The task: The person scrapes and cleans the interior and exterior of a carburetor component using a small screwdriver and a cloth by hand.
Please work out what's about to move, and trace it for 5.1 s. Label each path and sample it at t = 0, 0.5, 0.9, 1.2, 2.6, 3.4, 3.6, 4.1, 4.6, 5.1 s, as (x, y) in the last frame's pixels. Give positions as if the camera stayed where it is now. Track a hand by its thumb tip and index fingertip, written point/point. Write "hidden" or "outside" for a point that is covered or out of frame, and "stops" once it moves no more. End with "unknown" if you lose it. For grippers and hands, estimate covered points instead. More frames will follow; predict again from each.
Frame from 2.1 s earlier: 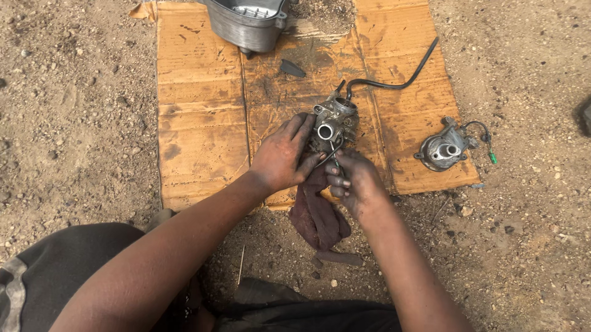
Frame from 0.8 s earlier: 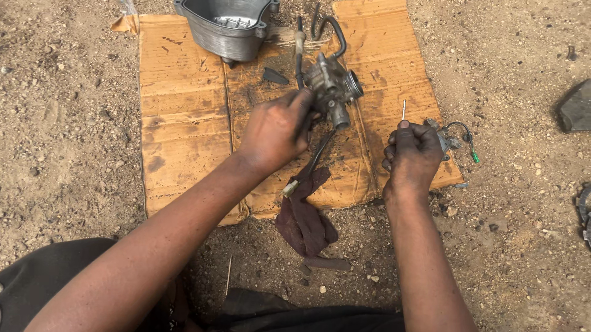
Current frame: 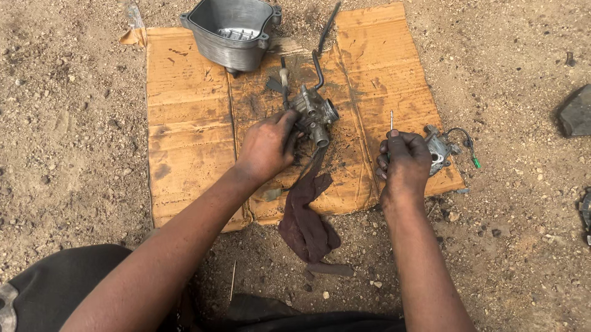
metal carburetor with black hose: (312, 113) (305, 105) (308, 107) (298, 91) (318, 126) (295, 135) (303, 147) (327, 148) (318, 140) (306, 117)
small green-handled screwdriver: (391, 131) (388, 128) (388, 132) (385, 130) (361, 157) (367, 155) (370, 149) (346, 143) (352, 153) (339, 147)
left hand: (295, 135)/(295, 114) (286, 149)/(304, 128) (281, 147)/(302, 119) (279, 149)/(291, 116) (299, 125)/(294, 127) (264, 100)/(273, 123) (270, 112)/(282, 135) (329, 134)/(308, 117) (300, 114)/(302, 121) (290, 91)/(291, 100)
right hand: (392, 133)/(392, 139) (388, 136)/(388, 141) (387, 136)/(386, 143) (386, 136)/(385, 142) (361, 146)/(351, 148) (370, 143)/(359, 142) (373, 137)/(358, 131) (349, 143)/(344, 132) (350, 158)/(349, 149) (339, 151)/(338, 143)

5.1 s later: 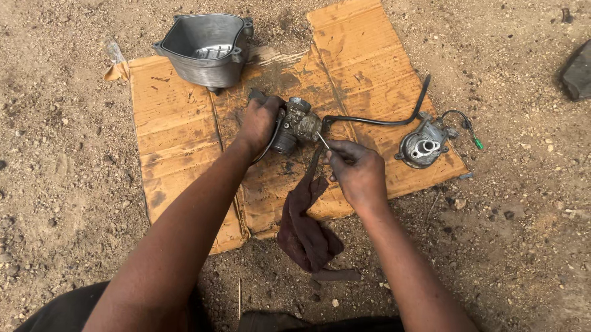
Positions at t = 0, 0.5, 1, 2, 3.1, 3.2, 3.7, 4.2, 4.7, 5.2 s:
metal carburetor with black hose: (297, 124) (299, 128) (302, 132) (303, 143) (302, 153) (301, 151) (302, 148) stops
small green-handled screwdriver: (331, 151) (327, 155) (322, 163) (364, 148) (337, 155) (336, 155) (357, 138) (338, 151) (333, 158) (316, 162)
left hand: (276, 102)/(281, 110) (281, 103)/(289, 116) (282, 104)/(285, 115) (282, 124)/(291, 123) (312, 167)/(301, 120) (310, 167)/(303, 122) (308, 161)/(303, 125) (305, 161)/(305, 125) (303, 163)/(303, 127) (307, 158)/(305, 124)
right hand: (332, 156)/(331, 148) (327, 158)/(325, 153) (326, 165)/(324, 163) (356, 151)/(359, 144) (337, 164)/(342, 155) (337, 164)/(342, 155) (357, 142)/(361, 138) (335, 145)/(338, 145) (330, 156)/(329, 149) (316, 174)/(320, 152)

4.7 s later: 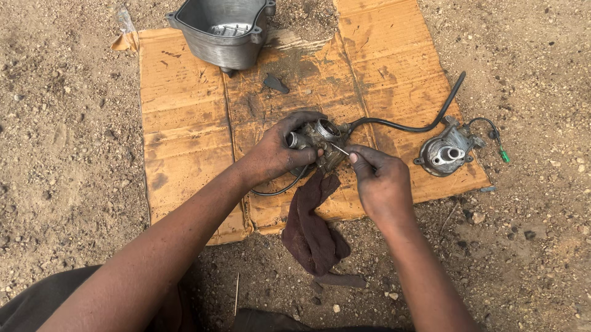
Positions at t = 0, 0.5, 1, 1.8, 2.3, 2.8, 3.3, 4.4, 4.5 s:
small green-handled screwdriver: (351, 156) (332, 158) (356, 156) (349, 153) (353, 162) (346, 159) (357, 144) (355, 161) (357, 165)
left hand: (317, 158)/(320, 119) (323, 154)/(323, 116) (326, 147)/(313, 98) (318, 129)/(326, 111) (303, 121)/(325, 115) (303, 130)/(327, 117) stops
right hand: (348, 154)/(347, 146) (330, 171)/(336, 148) (348, 157)/(349, 155) (343, 158)/(341, 153) (342, 164)/(344, 158) (340, 164)/(340, 152) (359, 163)/(343, 144) (356, 163)/(359, 161) (353, 165)/(357, 162)

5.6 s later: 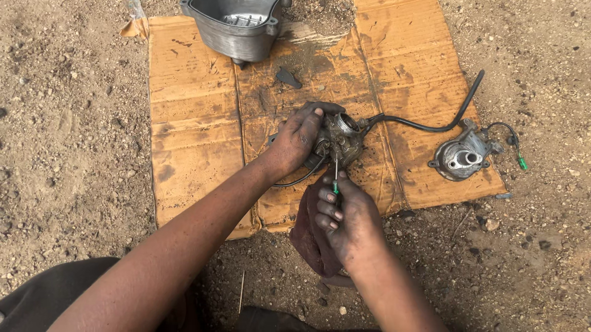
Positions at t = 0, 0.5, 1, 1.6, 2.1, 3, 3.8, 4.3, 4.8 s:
small green-handled screwdriver: (336, 183) (371, 136) (370, 167) (369, 169) (367, 173) (358, 176) (354, 170) (353, 169) (346, 167)
left hand: (317, 109)/(338, 112) (317, 107)/(338, 113) (319, 108)/(337, 112) (319, 109)/(338, 112) (318, 111)/(335, 113) (318, 106)/(336, 109) (324, 114)/(331, 107) (348, 243)/(371, 205) (342, 220)/(360, 194)
right hand: (339, 177)/(329, 183) (368, 141)/(365, 147) (363, 165)/(366, 161) (365, 175)/(370, 169) (363, 179)/(371, 172) (357, 166)/(355, 170) (357, 168)/(354, 166) (359, 167)/(344, 166) (372, 156)/(338, 162)

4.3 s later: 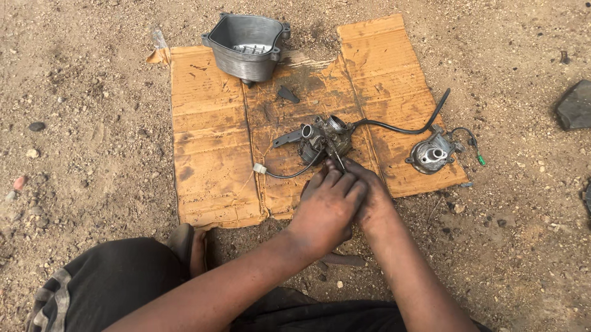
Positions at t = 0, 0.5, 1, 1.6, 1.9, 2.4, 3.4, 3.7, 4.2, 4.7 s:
small green-handled screwdriver: (343, 166) (337, 163) (344, 167) (353, 171) (351, 167) (362, 160) (362, 153) stops
left hand: (341, 220)/(358, 187) (336, 202)/(349, 181) (355, 197)/(350, 172) (293, 155)/(314, 125) (299, 152)/(314, 130) (294, 158)/(314, 131) (292, 153)/(314, 131) (292, 154)/(314, 129) (293, 152)/(314, 130) (296, 149)/(314, 129)
right hand: (347, 164)/(335, 163) (358, 154)/(330, 160) (357, 186)/(356, 173) (364, 181)/(363, 175) (357, 177)/(364, 184) (375, 158)/(366, 176) (379, 145)/(377, 170) (374, 152)/(378, 155) (378, 149)/(377, 161) (369, 150)/(378, 166)

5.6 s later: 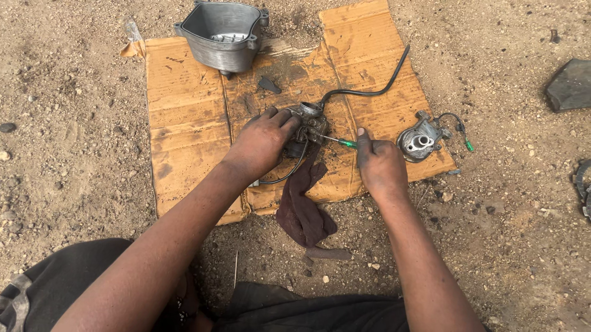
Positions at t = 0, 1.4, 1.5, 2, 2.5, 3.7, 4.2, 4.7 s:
small green-handled screwdriver: (344, 142) (342, 143) (345, 143) (338, 142) (344, 142) (330, 143) (347, 146) (344, 145)
right hand: (362, 129)/(364, 168) (343, 145)/(354, 149) (345, 147)/(354, 155) (337, 150)/(347, 147) (338, 142)/(347, 146) (332, 143)/(337, 146) (341, 149)/(348, 148) (336, 146)/(350, 135)

